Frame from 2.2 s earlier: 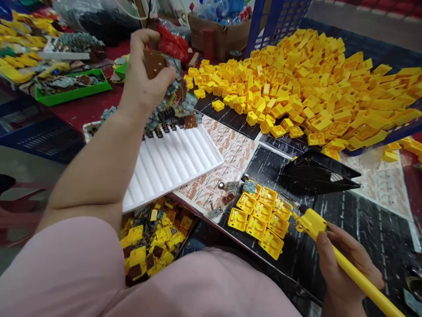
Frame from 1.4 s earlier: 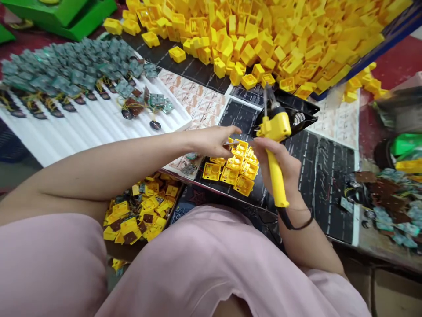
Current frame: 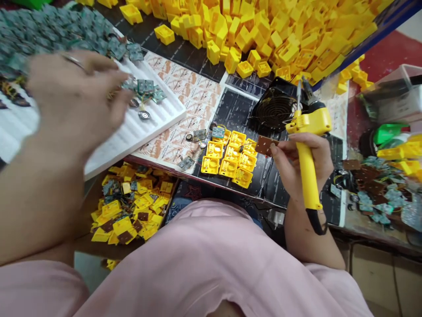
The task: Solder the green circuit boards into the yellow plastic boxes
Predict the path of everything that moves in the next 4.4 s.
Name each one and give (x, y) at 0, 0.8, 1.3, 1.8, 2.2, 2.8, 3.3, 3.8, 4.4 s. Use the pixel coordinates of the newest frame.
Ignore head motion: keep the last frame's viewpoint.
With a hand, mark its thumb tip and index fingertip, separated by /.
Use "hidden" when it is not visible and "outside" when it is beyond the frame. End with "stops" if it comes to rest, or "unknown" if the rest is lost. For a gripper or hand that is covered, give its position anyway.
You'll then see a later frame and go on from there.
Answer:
yellow soldering gun: (305, 148) (281, 176) (327, 195) (303, 180) (280, 177) (275, 174) (285, 174) (279, 173) (286, 176)
green and brown circuit board: (266, 146) (247, 166) hidden hidden hidden hidden hidden hidden hidden
left hand: (145, 109)/(162, 96) (264, 151)/(255, 151) (223, 149)/(222, 150) (225, 146)/(223, 149) stops
right hand: (273, 149)/(290, 139) (255, 173)/(267, 170) (317, 187)/(329, 169) (288, 173)/(305, 158) (266, 174)/(277, 177) (260, 172)/(272, 175) (266, 171)/(278, 160) (262, 172)/(274, 173) (270, 177)/(283, 171)

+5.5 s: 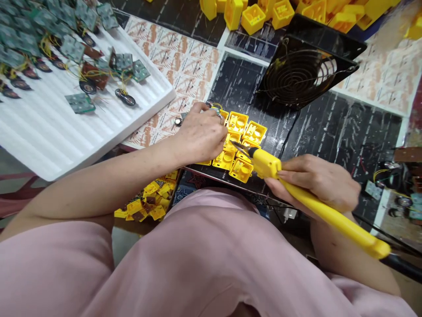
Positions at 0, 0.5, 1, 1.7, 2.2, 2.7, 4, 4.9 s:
yellow soldering gun: (290, 185) (314, 182) (306, 179) (296, 176) (301, 180) (299, 175) (310, 199) (280, 208)
green and brown circuit board: hidden hidden hidden hidden hidden outside (192, 178) hidden
left hand: (220, 137)/(215, 142) (222, 140)/(220, 142) (141, 64)/(136, 61) (142, 66)/(141, 64) unknown
right hand: (263, 178)/(272, 182) (283, 172)/(314, 147) unknown

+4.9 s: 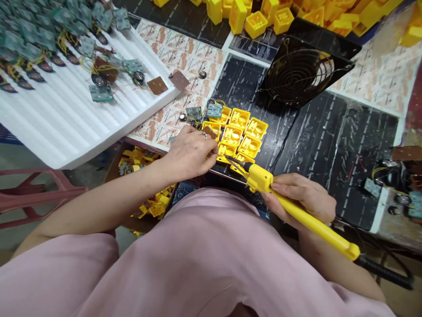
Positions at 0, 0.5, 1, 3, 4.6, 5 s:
yellow soldering gun: (280, 196) (272, 198) (277, 199) (326, 183) (314, 167) (317, 171)
yellow box with green board: (220, 114) (220, 114) (220, 114) (220, 114) hidden (198, 100)
yellow plastic box: (239, 119) (239, 119) (239, 119) (239, 119) (222, 103) (219, 96)
yellow plastic box: (232, 136) (232, 136) (232, 136) (232, 136) (218, 130) (217, 122)
left hand: (214, 152)/(211, 155) (215, 153)/(212, 155) (215, 152)/(212, 157) (219, 141)/(212, 148) (201, 153)/(211, 122) (201, 143)/(205, 120)
right hand: (259, 191)/(270, 192) (253, 194)/(262, 198) (258, 191)/(267, 195) (310, 181)/(322, 153) (296, 160)/(315, 137) (304, 159)/(319, 152)

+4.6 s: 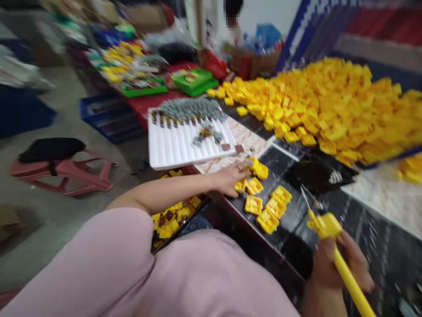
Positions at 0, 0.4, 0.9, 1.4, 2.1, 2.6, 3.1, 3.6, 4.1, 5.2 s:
yellow soldering gun: (334, 249) (337, 255) (335, 253) (329, 251) (331, 252) (330, 252) (329, 252) (286, 217) (270, 209) (314, 232)
green and brown circuit board: hidden hidden (218, 184) (218, 184) (188, 186) (163, 188) hidden hidden hidden hidden
green and brown circuit board: (239, 149) (239, 149) (239, 149) (239, 149) (239, 149) (239, 149) (239, 149) (241, 163) (243, 182) (236, 175)
yellow plastic box: (240, 186) (240, 184) (233, 185) (233, 185) (258, 180) (179, 189) hidden hidden hidden hidden
yellow plastic box: (260, 170) (259, 165) (259, 165) (259, 165) (260, 165) (182, 182) hidden hidden hidden hidden
yellow plastic box: (282, 195) (282, 195) (282, 195) (282, 195) (282, 195) (282, 195) (282, 195) (280, 195) (265, 190) (268, 190)
yellow plastic box: (275, 208) (275, 208) (275, 208) (275, 208) (275, 208) (275, 208) (275, 208) (274, 207) (260, 201) (261, 203)
yellow plastic box: (267, 221) (267, 221) (267, 221) (267, 221) (267, 221) (267, 221) (267, 221) (269, 220) (254, 213) (253, 215)
left hand: (235, 197)/(250, 179) (239, 190)/(248, 176) unknown
right hand: (316, 235)/(332, 221) (323, 237)/(338, 237) (321, 236)/(336, 236) (319, 237)/(335, 232) (321, 239)/(338, 233) unknown

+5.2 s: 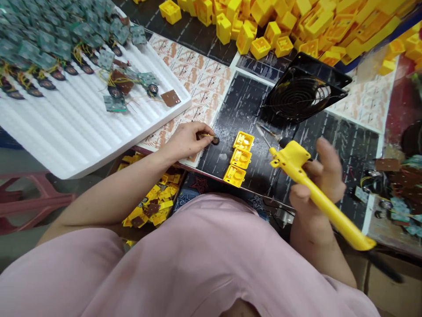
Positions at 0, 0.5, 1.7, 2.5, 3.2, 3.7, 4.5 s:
yellow soldering gun: (307, 183) (324, 176) (289, 169) (309, 172) (311, 178) (312, 170) hidden
green and brown circuit board: (200, 137) hidden hidden (231, 126) (219, 138) (215, 139) hidden
left hand: (209, 138)/(212, 136) (231, 138)/(231, 140) (235, 132)/(232, 137) (234, 106)/(231, 109) (220, 140)/(222, 134) (225, 137)/(224, 140) (234, 139)/(233, 142)
right hand: (291, 188)/(306, 143) (307, 165)/(332, 146) (273, 164)/(285, 169) (288, 164)/(313, 146) (292, 168)/(305, 156) (290, 172)/(304, 143) unknown

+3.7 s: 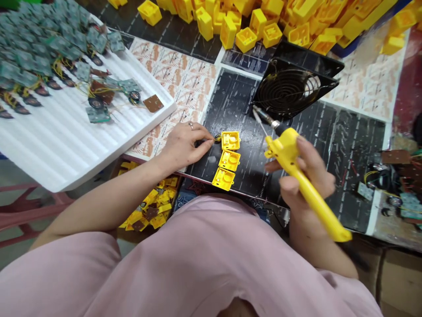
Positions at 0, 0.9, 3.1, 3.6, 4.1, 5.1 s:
yellow soldering gun: (298, 174) hidden hidden (289, 179) (267, 167) (256, 180)
green and brown circuit board: (200, 143) hidden hidden (212, 148) stops
green and brown circuit board: (153, 103) (153, 103) (153, 103) (128, 86) (204, 130) hidden
left hand: (211, 140)/(213, 143) (223, 141)/(223, 143) (225, 141)/(226, 144) (136, 78)/(133, 86) (208, 133)/(216, 123) (224, 166)/(226, 160)

